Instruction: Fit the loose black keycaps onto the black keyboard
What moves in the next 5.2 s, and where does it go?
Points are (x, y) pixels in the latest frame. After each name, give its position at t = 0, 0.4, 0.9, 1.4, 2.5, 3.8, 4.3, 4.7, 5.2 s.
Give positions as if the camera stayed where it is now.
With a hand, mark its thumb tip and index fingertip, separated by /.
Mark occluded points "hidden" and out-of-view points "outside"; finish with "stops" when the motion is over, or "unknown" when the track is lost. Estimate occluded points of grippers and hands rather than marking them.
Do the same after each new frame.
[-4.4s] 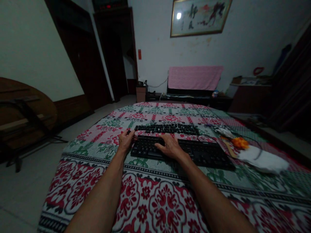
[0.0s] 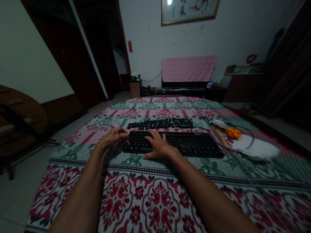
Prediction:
left hand: (130, 136)/(127, 136) (132, 137)/(131, 135) (133, 138)/(134, 136) (130, 135)/(127, 135) (142, 135)/(140, 132) (129, 128)/(125, 127) (131, 130)/(128, 130) (130, 131)/(128, 131) (128, 130)/(126, 130)

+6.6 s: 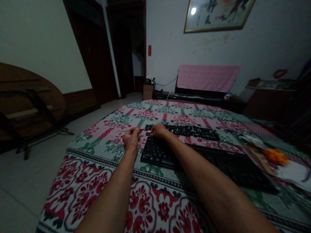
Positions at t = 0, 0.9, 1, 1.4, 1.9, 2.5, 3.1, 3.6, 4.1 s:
thin white-tipped swab: (139, 129) (137, 128) (137, 129) (137, 128) (136, 130) hidden hidden hidden (151, 124)
left hand: (139, 127)/(136, 128) (135, 127)/(132, 128) (135, 127)/(132, 128) (135, 127)/(133, 128) (135, 128)/(133, 128) (144, 129)/(141, 128) (156, 146)/(155, 142) (158, 147)/(158, 143) (163, 141)/(161, 141)
right hand: (151, 136)/(151, 134) (148, 136)/(147, 134) (148, 136)/(147, 134) (148, 137)/(148, 135) (161, 129)/(159, 131) (169, 170)/(164, 140) (169, 173)/(164, 142) (168, 173)/(164, 142) (164, 145)/(163, 135)

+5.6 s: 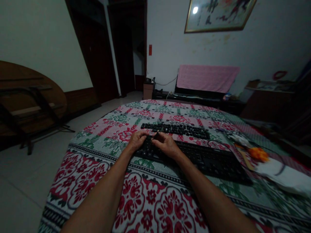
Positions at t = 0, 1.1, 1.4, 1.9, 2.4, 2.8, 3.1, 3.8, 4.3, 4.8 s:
black keycap: (156, 136) (152, 140) (150, 142) (151, 139) (150, 139) (150, 139) (150, 138) (148, 137) (152, 138) hidden
thin white-tipped swab: hidden hidden (150, 132) hidden hidden hidden hidden hidden (152, 129) (160, 124)
right hand: (153, 141)/(152, 138) (151, 145)/(148, 145) (150, 145)/(147, 146) (151, 145)/(147, 139) (146, 140)/(143, 141) (150, 144)/(147, 144) (149, 142)/(148, 144) (148, 142)/(146, 144) (150, 140)/(148, 142) (157, 129)/(156, 131)

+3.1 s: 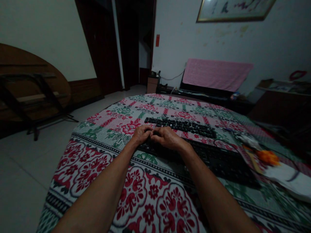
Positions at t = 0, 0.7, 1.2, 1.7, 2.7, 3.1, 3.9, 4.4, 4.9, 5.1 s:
thin white-tipped swab: hidden hidden (158, 124) (166, 119) (167, 125) (178, 124) (176, 125) (174, 125) (175, 125) (184, 122)
left hand: (150, 133)/(153, 131) (151, 131)/(154, 132) (152, 132)/(154, 131) (151, 130)/(155, 126) (155, 133)/(156, 133) (145, 125)/(145, 123) (152, 127)/(153, 127) (149, 123)/(151, 122) (152, 127)/(154, 127) (152, 127)/(154, 127)
right hand: (153, 137)/(152, 139) (152, 137)/(150, 139) (155, 135)/(153, 136) (163, 124)/(162, 126) (163, 127)/(161, 127) (174, 124)/(171, 124) (172, 126)/(169, 126) (171, 127)/(168, 127) (171, 126)/(169, 127) (176, 123)/(173, 124)

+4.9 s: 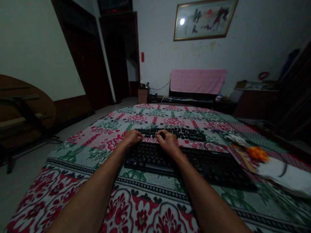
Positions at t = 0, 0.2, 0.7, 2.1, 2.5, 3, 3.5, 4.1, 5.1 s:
thin white-tipped swab: (162, 133) (170, 129) (167, 130) hidden hidden hidden hidden hidden (149, 137)
left hand: (140, 139)/(143, 138) (140, 139)/(142, 138) (138, 133)/(139, 134) (137, 142)/(139, 141) (138, 142)/(141, 142) (142, 144)/(144, 144) (142, 144)/(145, 147) stops
right hand: (158, 135)/(156, 136) (162, 132)/(160, 132) (161, 132)/(159, 132) (146, 153)/(143, 154) (144, 154)/(141, 155) (144, 154)/(143, 155) (144, 152)/(142, 152) (143, 152)/(140, 152) (146, 156)/(142, 154)

